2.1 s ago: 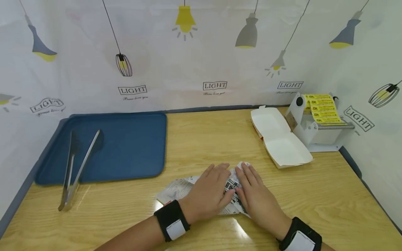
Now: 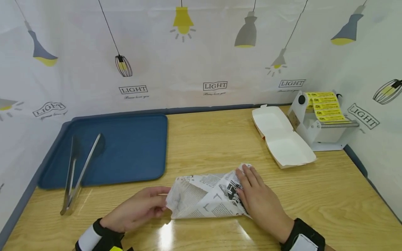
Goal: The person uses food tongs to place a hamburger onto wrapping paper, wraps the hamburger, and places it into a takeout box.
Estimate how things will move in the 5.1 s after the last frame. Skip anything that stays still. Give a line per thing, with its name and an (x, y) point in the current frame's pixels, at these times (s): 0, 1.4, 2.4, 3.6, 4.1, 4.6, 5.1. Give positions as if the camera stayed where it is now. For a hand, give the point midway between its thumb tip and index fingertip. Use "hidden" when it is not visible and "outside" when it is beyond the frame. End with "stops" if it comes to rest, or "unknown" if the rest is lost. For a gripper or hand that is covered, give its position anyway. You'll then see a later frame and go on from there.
hamburger wrapped in newsprint-pattern paper: (220, 194) (231, 192) (233, 192) (236, 191) (236, 191) (232, 193) (230, 194)
left hand: (177, 193) (232, 178) (232, 185) (233, 185) (236, 186) (232, 180) (212, 203)

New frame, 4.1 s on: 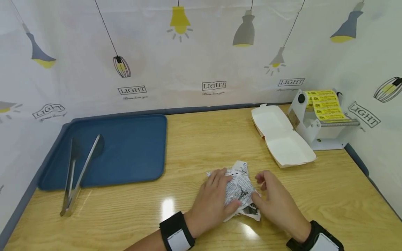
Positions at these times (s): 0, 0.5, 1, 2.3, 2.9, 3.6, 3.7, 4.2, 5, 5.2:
left hand: (235, 186) (231, 180) (211, 203) (232, 188) stops
right hand: (249, 183) (233, 172) (234, 174) (234, 174) (237, 171) (308, 136) (328, 128) (341, 133) (336, 132) (339, 136)

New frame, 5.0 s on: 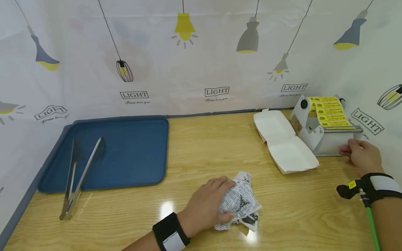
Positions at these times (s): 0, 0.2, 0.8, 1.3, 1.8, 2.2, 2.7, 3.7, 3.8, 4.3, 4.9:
yellow sticker label: (340, 128) (340, 128) (344, 130) (346, 130) (294, 160) (253, 180) (240, 193) stops
right hand: (340, 138) (343, 142) (344, 135) (338, 129) (295, 152) (252, 179) (237, 193) (233, 204) (236, 202) (238, 205) (239, 204)

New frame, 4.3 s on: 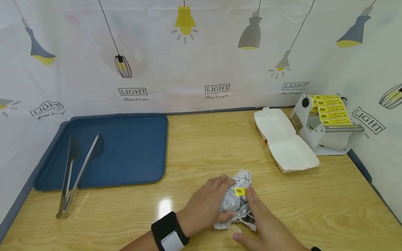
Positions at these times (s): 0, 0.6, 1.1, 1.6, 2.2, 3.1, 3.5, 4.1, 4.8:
hamburger wrapped in newsprint-pattern paper: (234, 200) (235, 200) (233, 201) (233, 201) (228, 200) (222, 198) (221, 197) (211, 194) (208, 194)
white and red clamshell takeout box: (285, 139) (285, 139) (285, 139) (285, 139) (285, 139) (285, 138) (286, 141) (266, 164) (256, 188)
yellow sticker label: (241, 192) (241, 192) (239, 193) (239, 192) (232, 191) (226, 189) (226, 188) (215, 183) (213, 182)
left hand: (233, 193) (234, 193) (232, 194) (232, 194) (225, 193) (218, 192) (218, 191) (209, 187) (208, 186)
right hand: (238, 204) (239, 203) (238, 204) (239, 203) (247, 197) (288, 166) (283, 170) (262, 202) (251, 227)

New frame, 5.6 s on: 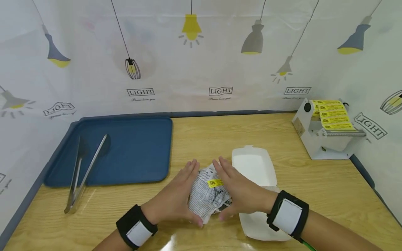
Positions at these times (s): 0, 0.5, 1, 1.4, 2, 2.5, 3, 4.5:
hamburger wrapped in newsprint-pattern paper: (208, 194) (206, 192) (205, 191) (208, 187) (258, 205) (262, 212) (259, 213) (256, 213)
yellow sticker label: (215, 183) (213, 184) (211, 183) (215, 179) (262, 193) (264, 201) (263, 202) (259, 206)
left hand: (201, 189) (204, 191) (204, 188) (207, 184) (249, 196) (253, 206) (246, 202) (240, 208)
right hand: (215, 184) (210, 188) (210, 187) (213, 181) (254, 197) (257, 205) (257, 203) (253, 206)

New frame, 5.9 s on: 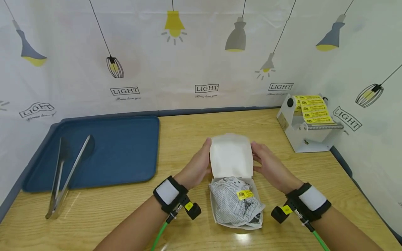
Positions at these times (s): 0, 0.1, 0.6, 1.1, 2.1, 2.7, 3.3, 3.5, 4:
white and red clamshell takeout box: (234, 179) (234, 178) (237, 182) (240, 195) (239, 202) (234, 202) (226, 197) (226, 197) (222, 191)
left hand: (213, 138) (214, 136) (219, 150) (226, 187) (230, 206) (226, 197) (218, 186) (221, 188) (220, 184)
right hand: (248, 142) (250, 140) (252, 151) (251, 184) (245, 210) (243, 201) (237, 182) (235, 183) (222, 180)

